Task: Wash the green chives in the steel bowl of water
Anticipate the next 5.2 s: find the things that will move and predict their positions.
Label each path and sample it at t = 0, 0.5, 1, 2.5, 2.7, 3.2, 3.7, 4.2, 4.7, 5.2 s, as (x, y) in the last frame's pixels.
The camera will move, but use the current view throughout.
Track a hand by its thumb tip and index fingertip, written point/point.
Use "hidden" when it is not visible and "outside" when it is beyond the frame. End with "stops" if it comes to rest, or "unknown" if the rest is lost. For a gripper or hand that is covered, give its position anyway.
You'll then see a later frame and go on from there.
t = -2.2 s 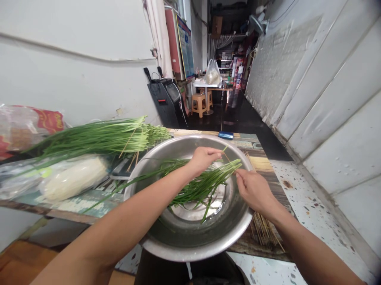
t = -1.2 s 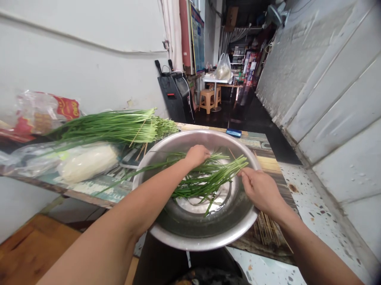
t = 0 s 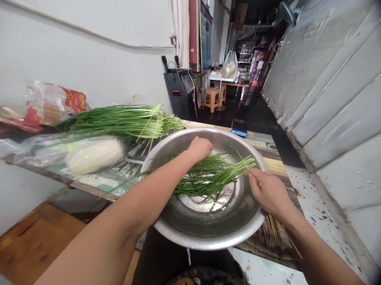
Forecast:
left hand: (209, 152)/(210, 152) (215, 156)/(213, 156) (222, 150)/(225, 150) (236, 151)/(235, 149) (236, 151)/(236, 149) (241, 159)/(242, 156) (210, 159)/(212, 161) (205, 155)/(206, 157) (231, 152)/(234, 149) (235, 147)/(233, 149)

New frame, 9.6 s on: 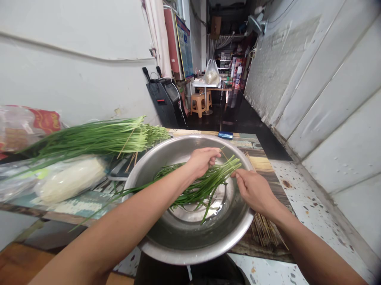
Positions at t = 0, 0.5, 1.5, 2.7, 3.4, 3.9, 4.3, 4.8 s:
left hand: (221, 152)/(221, 151) (221, 152)/(222, 152) (200, 160)/(200, 160) (212, 154)/(213, 153) (220, 154)/(220, 153) (220, 153)/(220, 152) (224, 158)/(226, 158) (199, 162)/(201, 159)

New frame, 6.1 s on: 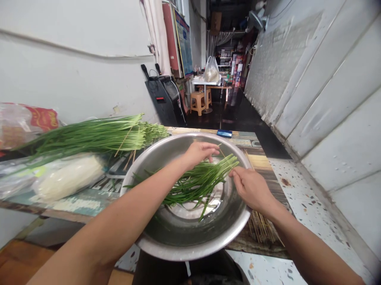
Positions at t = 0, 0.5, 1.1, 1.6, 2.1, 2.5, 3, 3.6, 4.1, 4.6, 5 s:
left hand: (216, 150)/(219, 148) (220, 149)/(221, 150) (219, 148)/(221, 150) (218, 148)/(221, 150) (219, 149)/(221, 150) (220, 148)/(221, 150) (220, 149)/(222, 151) (219, 148)/(220, 149) (223, 152)/(223, 153) (198, 162)/(202, 159) (198, 161)/(198, 162)

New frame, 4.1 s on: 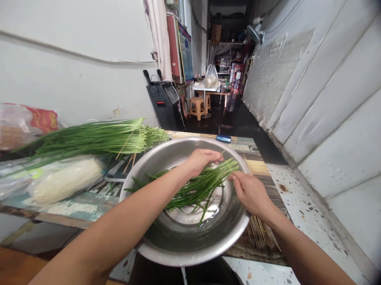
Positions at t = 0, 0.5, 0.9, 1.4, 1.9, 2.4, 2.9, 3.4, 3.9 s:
left hand: (223, 157)/(223, 158) (198, 166)/(202, 164) (197, 165)/(198, 166) (202, 158)/(204, 158) (207, 154)/(209, 154) (212, 151)/(211, 153) (218, 155)/(216, 154) stops

